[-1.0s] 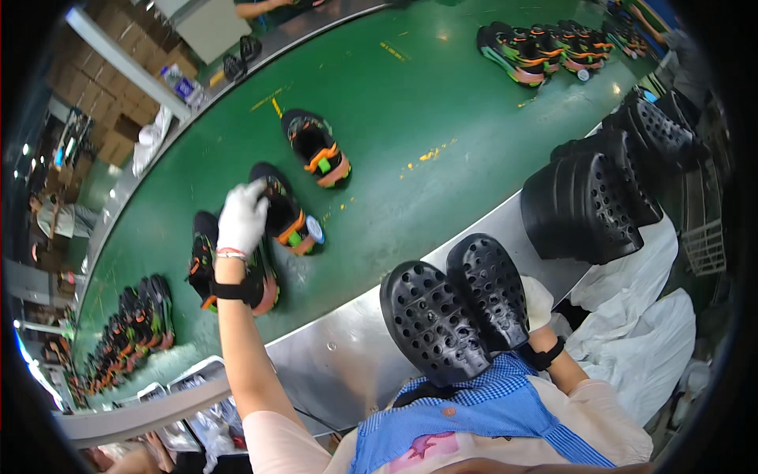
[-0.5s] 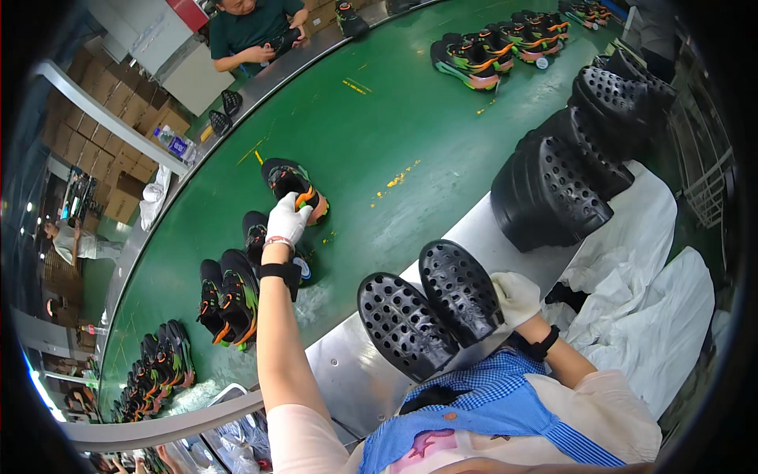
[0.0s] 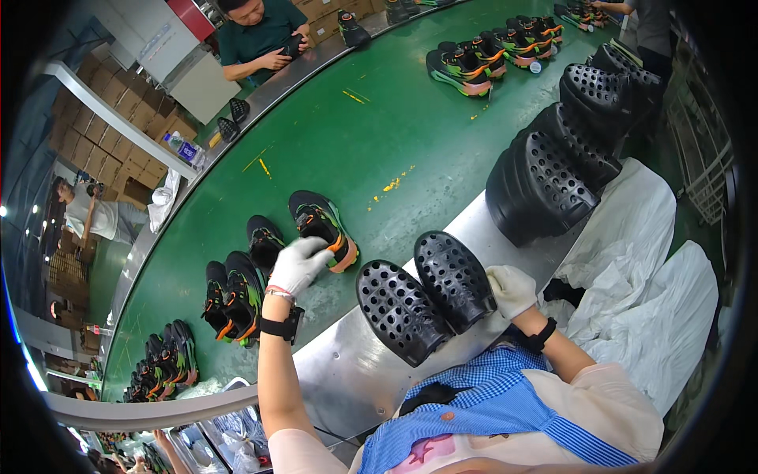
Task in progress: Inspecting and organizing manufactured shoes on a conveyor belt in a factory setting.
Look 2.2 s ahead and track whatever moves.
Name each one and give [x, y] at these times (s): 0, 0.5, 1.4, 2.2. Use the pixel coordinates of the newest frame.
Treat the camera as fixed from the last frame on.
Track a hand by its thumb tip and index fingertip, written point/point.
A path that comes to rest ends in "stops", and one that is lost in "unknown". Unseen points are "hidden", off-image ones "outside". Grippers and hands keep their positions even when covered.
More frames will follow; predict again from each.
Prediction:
left hand: [326, 251]/[320, 243] [305, 235]/[295, 217] [299, 221]/[293, 207] [290, 198]/[289, 193]

